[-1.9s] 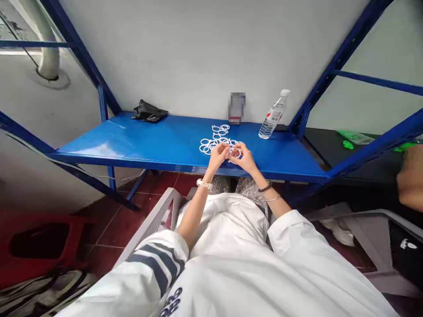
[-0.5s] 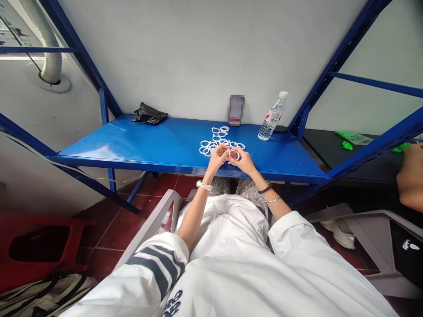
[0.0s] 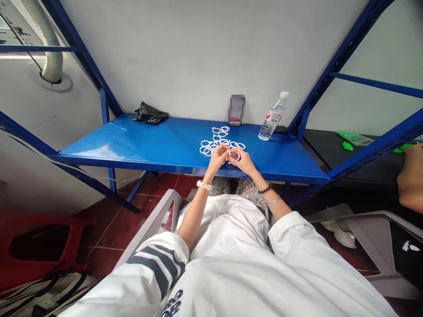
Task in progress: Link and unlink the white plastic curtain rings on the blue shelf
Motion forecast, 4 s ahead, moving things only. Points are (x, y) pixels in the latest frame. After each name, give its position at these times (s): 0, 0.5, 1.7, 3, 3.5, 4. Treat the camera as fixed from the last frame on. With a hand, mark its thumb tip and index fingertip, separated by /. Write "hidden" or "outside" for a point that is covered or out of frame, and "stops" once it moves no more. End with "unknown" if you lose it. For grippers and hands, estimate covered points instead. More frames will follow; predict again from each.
right hand: (226, 157)/(229, 154) (226, 159)/(231, 155) (235, 149)/(233, 153) stops

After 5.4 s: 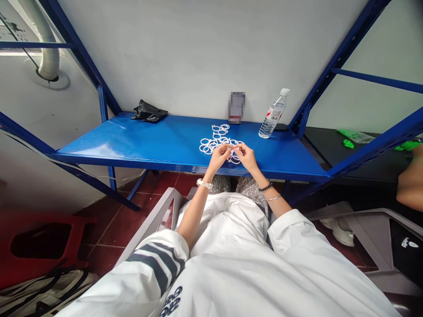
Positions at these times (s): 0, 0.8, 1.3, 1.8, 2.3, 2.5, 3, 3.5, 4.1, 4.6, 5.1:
white plastic curtain ring: (223, 132) (223, 132) (223, 132) (223, 132) (223, 132) (223, 132) (223, 132) (223, 133) (227, 128) (232, 147) (230, 147)
left hand: (234, 148)/(234, 150) (237, 150)/(234, 151) (241, 157)/(236, 148) (239, 155)/(235, 146) (240, 154)/(235, 148) (238, 153)/(234, 145) (229, 149)/(228, 140) (228, 146)/(229, 146) (228, 147)/(229, 145) (233, 147)/(229, 140) (232, 147)/(231, 140)
right hand: (233, 148)/(233, 150) (239, 145)/(238, 144) (238, 147)/(237, 148) (237, 147)/(237, 147) (237, 147)/(238, 148) (236, 146)/(236, 147) (235, 136)/(231, 137) (223, 135)/(221, 136) (231, 132)/(231, 133) (230, 147)/(230, 149) (228, 150)/(228, 151)

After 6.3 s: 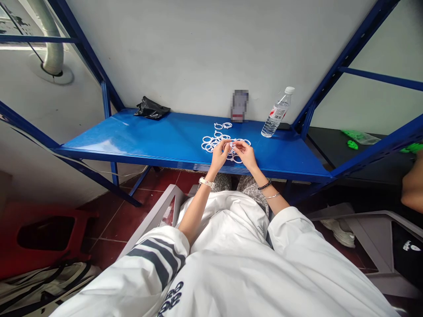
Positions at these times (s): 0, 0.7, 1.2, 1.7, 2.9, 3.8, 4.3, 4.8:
left hand: (231, 143)/(233, 143) (238, 147)/(233, 139) (238, 147)/(233, 139) (237, 147)/(233, 139) (235, 145)/(234, 147) stops
right hand: (232, 147)/(232, 144) (238, 144)/(237, 143) (238, 144)/(238, 144) (237, 145)/(238, 143) (238, 143)/(239, 144) (239, 142)/(239, 144) (238, 145)/(240, 143) (237, 145)/(240, 143)

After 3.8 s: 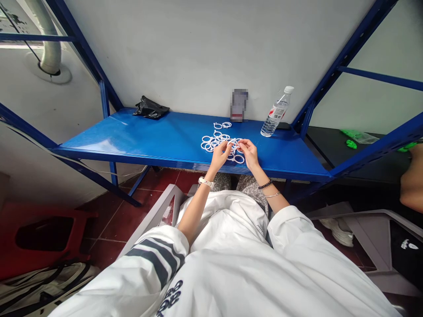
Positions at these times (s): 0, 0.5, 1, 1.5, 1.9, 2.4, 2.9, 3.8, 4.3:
left hand: (233, 143)/(234, 148) (233, 144)/(232, 142) (233, 144)/(231, 140) (233, 145)/(231, 141) (236, 147)/(231, 140) (239, 148)/(233, 139) (236, 146)/(235, 145) stops

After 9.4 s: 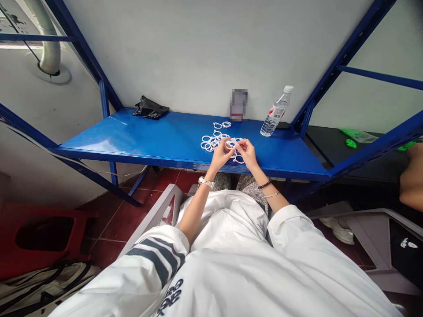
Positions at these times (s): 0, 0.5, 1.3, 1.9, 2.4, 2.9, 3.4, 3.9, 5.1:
left hand: (238, 147)/(233, 140) (239, 148)/(233, 140) (239, 148)/(232, 141) (239, 148)/(233, 141) (239, 148)/(230, 143) (240, 149)/(227, 146) stops

